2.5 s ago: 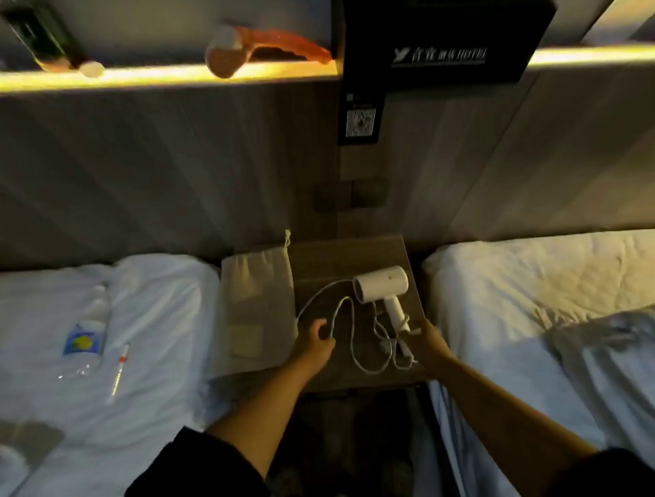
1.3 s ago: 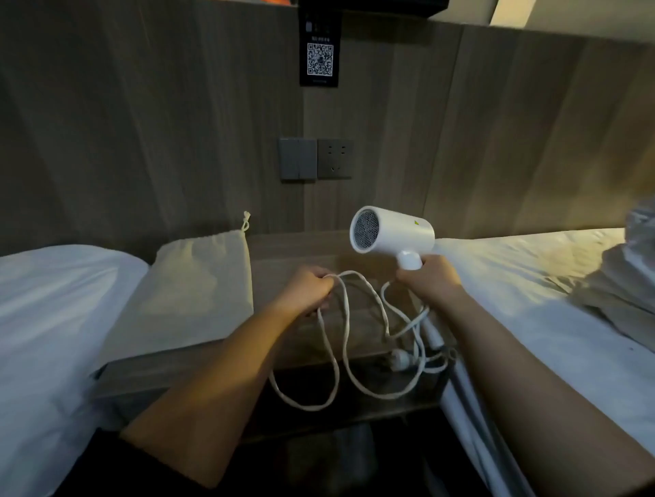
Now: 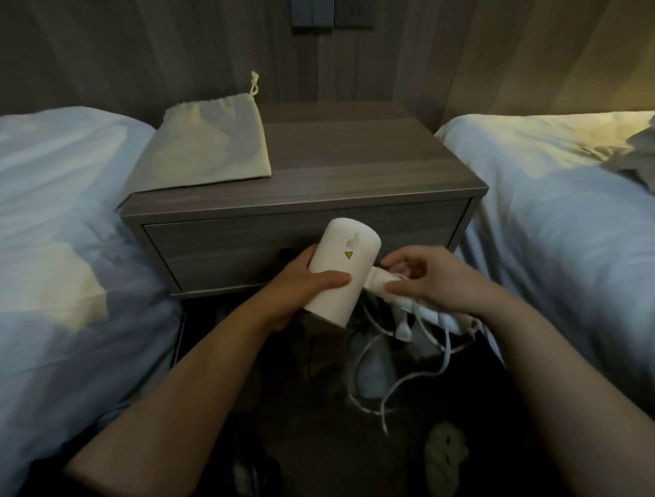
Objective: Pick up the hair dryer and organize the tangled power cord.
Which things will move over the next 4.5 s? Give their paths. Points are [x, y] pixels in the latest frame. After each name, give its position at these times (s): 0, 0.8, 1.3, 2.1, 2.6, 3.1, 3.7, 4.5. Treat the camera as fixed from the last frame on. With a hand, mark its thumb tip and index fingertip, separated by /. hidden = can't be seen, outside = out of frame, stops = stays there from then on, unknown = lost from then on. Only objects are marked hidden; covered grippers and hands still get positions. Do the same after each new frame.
white hair dryer with power cord: [350, 274] [335, 244] [337, 241] [330, 237] [310, 227] [288, 205] [335, 240] [336, 231]
left hand: [347, 275]/[339, 247] [326, 252]/[305, 214] [344, 256]/[312, 214] [328, 248]/[300, 211] [301, 246]/[281, 192] [284, 219]/[262, 192] [326, 254]/[315, 205] [337, 237]/[309, 212]
right hand: [385, 291]/[381, 269] [466, 239]/[447, 221] [450, 261]/[437, 240] [410, 255]/[432, 249] [460, 224]/[452, 235] [441, 254]/[459, 271] [403, 249]/[424, 276] [393, 231]/[417, 271]

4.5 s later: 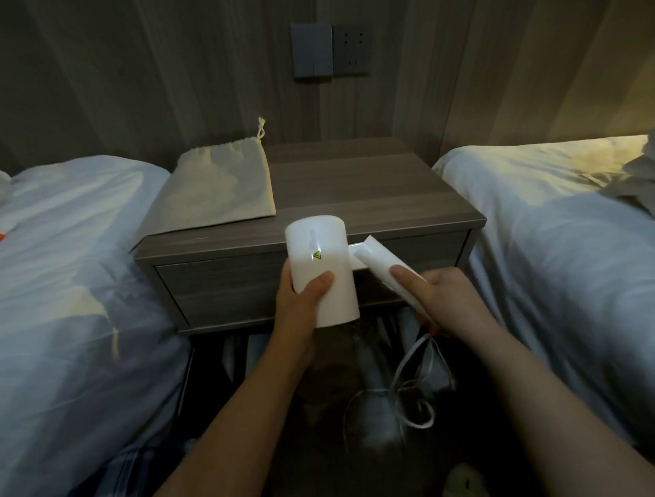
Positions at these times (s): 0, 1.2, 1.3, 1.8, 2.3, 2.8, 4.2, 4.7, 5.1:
white hair dryer with power cord: [338, 267] [384, 306] [388, 316] [385, 301] [371, 293] [393, 250] [371, 264] [372, 281] [378, 281]
left hand: [338, 275]/[311, 250] [367, 344]/[359, 262] [368, 357]/[373, 281] [368, 341]/[362, 278] [351, 326]/[347, 281] [380, 275]/[369, 250] [370, 307]/[349, 254] [399, 321]/[373, 274] [382, 313]/[360, 272]
right hand: [392, 267]/[418, 307] [406, 279]/[446, 296] [398, 290]/[442, 299] [469, 222]/[448, 238] [466, 240]/[445, 266] [424, 255]/[426, 266] [392, 285]/[371, 277] [377, 286]/[385, 278] [395, 290]/[390, 271]

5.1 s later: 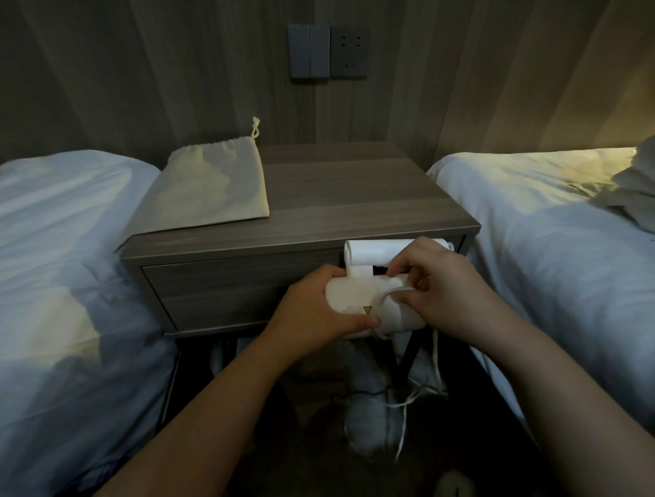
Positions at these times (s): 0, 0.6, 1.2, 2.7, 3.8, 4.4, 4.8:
white hair dryer with power cord: [374, 286] [362, 265] [383, 342] [368, 255] [339, 234] [376, 290] [378, 308]
left hand: [377, 319]/[355, 276] [351, 286]/[329, 259] [354, 354]/[364, 309] [379, 308]/[318, 215] [354, 280]/[304, 185] [364, 339]/[367, 247] [361, 345]/[377, 264]
right hand: [391, 296]/[386, 277] [405, 299]/[404, 297] [429, 271]/[442, 272] [402, 279]/[373, 272] [385, 309]/[388, 324] [399, 320]/[433, 302] [408, 288]/[422, 272]

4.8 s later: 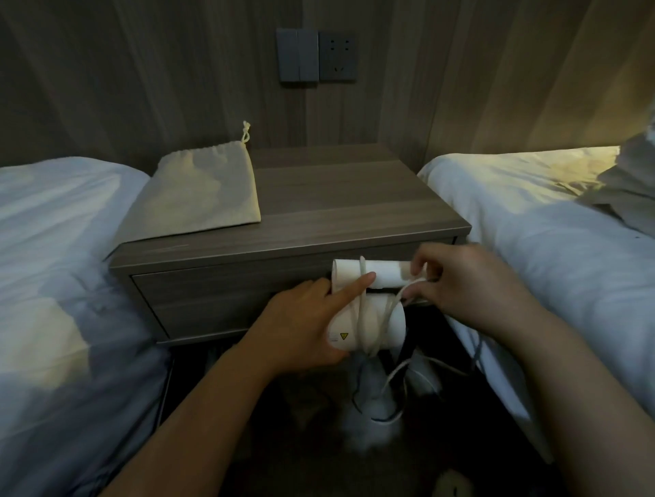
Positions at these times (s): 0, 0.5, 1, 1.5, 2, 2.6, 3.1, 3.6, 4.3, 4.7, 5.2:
white hair dryer with power cord: [370, 312] [377, 325] [388, 337] [392, 344] [375, 294] [359, 270] [356, 273] [353, 263] [342, 240] [355, 251] [362, 275]
left hand: [355, 349]/[368, 268] [361, 358]/[380, 286] [366, 371]/[392, 307] [370, 376]/[392, 306] [369, 333]/[359, 251] [323, 260]/[328, 231] [325, 257]/[322, 225] [355, 297]/[318, 218] [362, 285]/[305, 199] [368, 299]/[333, 209] [363, 318]/[353, 229]
right hand: [401, 290]/[414, 274] [411, 276]/[406, 272] [392, 277]/[427, 275] [433, 271]/[448, 275] [408, 291]/[409, 293] [397, 278]/[379, 288] [362, 305]/[362, 286] [368, 280]/[368, 286] [380, 294]/[363, 296] [393, 303]/[372, 296] [392, 304]/[361, 281]

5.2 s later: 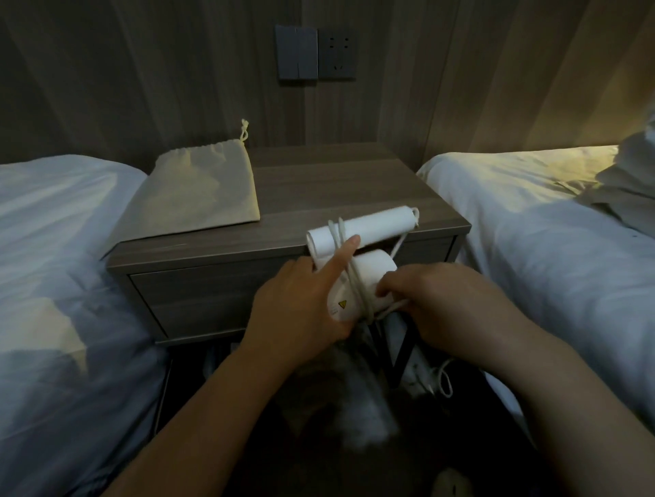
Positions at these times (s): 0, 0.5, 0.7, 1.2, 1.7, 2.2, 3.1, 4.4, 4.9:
white hair dryer with power cord: [362, 275] [370, 308] [375, 319] [385, 330] [391, 337] [408, 355] [378, 284] [357, 255] [379, 252]
left hand: [363, 318]/[353, 229] [365, 348]/[370, 264] [363, 357]/[381, 275] [364, 370]/[393, 295] [363, 372]/[392, 308] [386, 391]/[410, 311] [380, 319]/[353, 249] [376, 299]/[326, 216] [386, 297]/[353, 218]
right hand: [393, 303]/[362, 280] [405, 308]/[381, 298] [402, 302]/[406, 285] [407, 285]/[403, 278] [397, 289]/[432, 284] [444, 279]/[449, 280] [422, 304]/[384, 291] [378, 290]/[384, 303] [396, 293]/[413, 334]

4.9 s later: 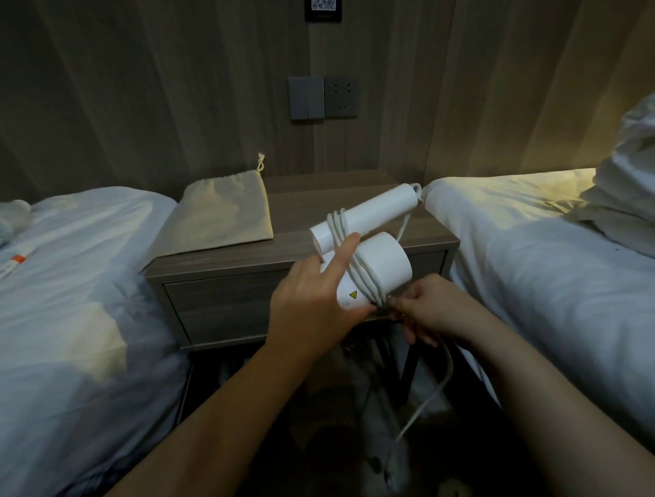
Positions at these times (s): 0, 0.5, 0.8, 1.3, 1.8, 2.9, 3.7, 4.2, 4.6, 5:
white hair dryer with power cord: [370, 260] [372, 250] [361, 261] [369, 297] [392, 311] [387, 329] [346, 258] [359, 256] [364, 253] [368, 253]
left hand: [377, 298]/[348, 233] [372, 283]/[362, 210] [365, 292]/[359, 220] [361, 329]/[372, 249] [381, 345]/[400, 260] [369, 355]/[392, 284] [343, 262]/[323, 227] [356, 267]/[334, 221] [358, 259]/[336, 218] [360, 263]/[343, 219]
right hand: [388, 297]/[402, 331] [395, 301]/[400, 319] [383, 273]/[384, 273] [385, 280]/[376, 277] [402, 267]/[412, 262] [437, 261]/[442, 270] [397, 295]/[382, 284] [394, 247]/[395, 287] [406, 254]/[403, 289] [403, 277]/[397, 294]

